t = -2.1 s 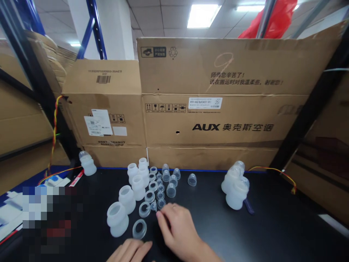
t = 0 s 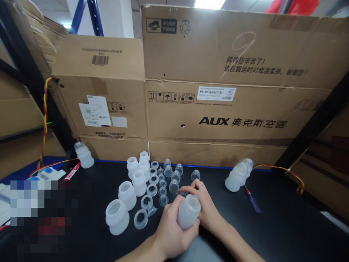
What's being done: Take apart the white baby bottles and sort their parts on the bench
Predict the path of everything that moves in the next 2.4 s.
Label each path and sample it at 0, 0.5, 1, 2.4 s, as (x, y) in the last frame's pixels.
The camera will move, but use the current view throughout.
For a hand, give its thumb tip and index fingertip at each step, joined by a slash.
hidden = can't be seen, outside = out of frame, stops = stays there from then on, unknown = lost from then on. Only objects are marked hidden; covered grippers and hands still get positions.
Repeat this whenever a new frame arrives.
white baby bottle: (188, 214) (191, 222) (190, 216) (208, 250)
clear dome cap: (205, 183) (182, 188) stops
translucent screw collar: (192, 204) (197, 215) (198, 204) hidden
clear silicone nipple: (194, 200) (199, 213) hidden (171, 200)
left hand: (197, 223)/(192, 213) (199, 232)/(197, 222) (196, 224)/(193, 217) outside/(204, 244)
right hand: (185, 200)/(180, 193) (189, 192)/(191, 172) (192, 196)/(204, 205) (181, 201)/(178, 181)

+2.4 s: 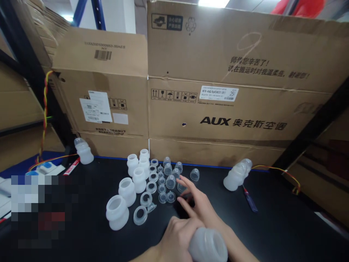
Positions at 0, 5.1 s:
white baby bottle: (206, 246) (102, 207)
white baby bottle: (233, 179) (198, 202)
clear dome cap: (239, 169) (205, 172)
left hand: (210, 261)/(203, 240) (204, 217)/(192, 195)
right hand: (181, 199)/(179, 179) (212, 172)/(200, 169)

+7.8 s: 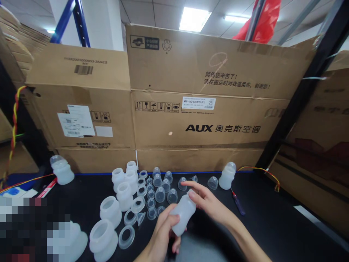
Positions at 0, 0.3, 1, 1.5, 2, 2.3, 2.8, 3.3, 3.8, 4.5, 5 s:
white baby bottle: (183, 214) (179, 213) (176, 207) (189, 215) (185, 210) (184, 189) stops
white baby bottle: (227, 178) (227, 178) (227, 178) (227, 178) (227, 178) (227, 178) (211, 203) (185, 223) (189, 226) (191, 212) (184, 219)
clear dome cap: (231, 167) (231, 167) (231, 167) (231, 167) (231, 167) (237, 166) (206, 174) (194, 195) (200, 200) (206, 192) (204, 185)
translucent screw collar: (190, 198) (190, 195) (197, 192) (257, 242) stops
translucent screw collar: hidden hidden hidden hidden hidden hidden (205, 183) (190, 205) (195, 211) (203, 196) (195, 202)
left hand: (178, 212)/(183, 210) (172, 213)/(181, 214) (176, 210)/(179, 205) (188, 232)/(186, 209) (186, 222)/(179, 198) (185, 221)/(176, 215) (192, 232)/(186, 207) (197, 234)/(192, 218) (199, 242)/(195, 223) (199, 223)/(199, 221) (195, 226)/(194, 222)
right hand: (190, 193)/(182, 185) (195, 185)/(190, 176) (199, 183)/(196, 180) (229, 171)/(230, 166) (242, 166)/(241, 165) (230, 169)/(237, 165) (209, 180)/(203, 175) (183, 199)/(188, 201) (193, 191)/(201, 203) (207, 177)/(211, 187) (203, 185)/(206, 179)

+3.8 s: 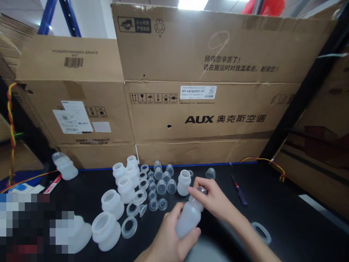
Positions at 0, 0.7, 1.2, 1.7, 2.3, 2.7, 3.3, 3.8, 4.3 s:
white baby bottle: (189, 218) (191, 204) (184, 211) (187, 209) (190, 218) (184, 210) (180, 206) (184, 214) (182, 211)
clear dome cap: (200, 193) (206, 184) (205, 177) stops
translucent screw collar: (196, 203) (201, 190) (193, 195) (196, 195) (200, 202) (192, 196) (190, 190) (196, 201) (214, 182)
clear silicone nipple: hidden hidden (189, 191) (210, 179) (231, 167) (196, 189) stops
left hand: (199, 232)/(195, 214) (198, 215)/(199, 213) (194, 218)/(194, 213) (197, 217)/(195, 212) (202, 225)/(199, 216) (192, 215)/(191, 205) (188, 210)/(187, 206) (193, 221)/(192, 222) (191, 216)/(189, 216)
right hand: (192, 184)/(200, 195) (207, 169)/(211, 179) (203, 177)/(207, 172) (193, 178)/(202, 196) (233, 162)/(237, 179) (200, 176)/(203, 182) (201, 190)/(207, 192) (202, 209)/(213, 204) (218, 185)/(222, 186)

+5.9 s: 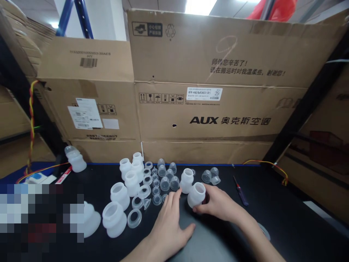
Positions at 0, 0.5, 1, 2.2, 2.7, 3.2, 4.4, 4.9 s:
white baby bottle: (196, 196) (213, 172) (200, 177) stops
translucent screw collar: (215, 180) (215, 180) (215, 180) (215, 180) (215, 180) hidden (212, 173) (197, 181)
left hand: (191, 225)/(183, 191) (191, 224)/(186, 196) (191, 226)/(193, 213) (182, 225)/(190, 227) unknown
right hand: (197, 211)/(197, 198) (204, 176)/(210, 182) (199, 190)/(206, 175) (168, 212)/(181, 223) (167, 213)/(182, 214) (209, 172)/(208, 176) (212, 167)/(211, 173) (201, 177)/(196, 174)

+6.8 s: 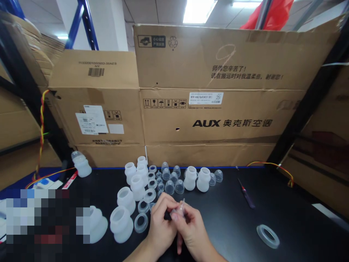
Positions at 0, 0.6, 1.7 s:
translucent screw collar: (177, 214) (175, 209) (199, 179)
left hand: (180, 207)/(179, 213) (179, 202)/(179, 207) (190, 219)/(188, 220)
right hand: (171, 214)/(169, 220) (187, 203)/(176, 197) (197, 184)/(201, 173)

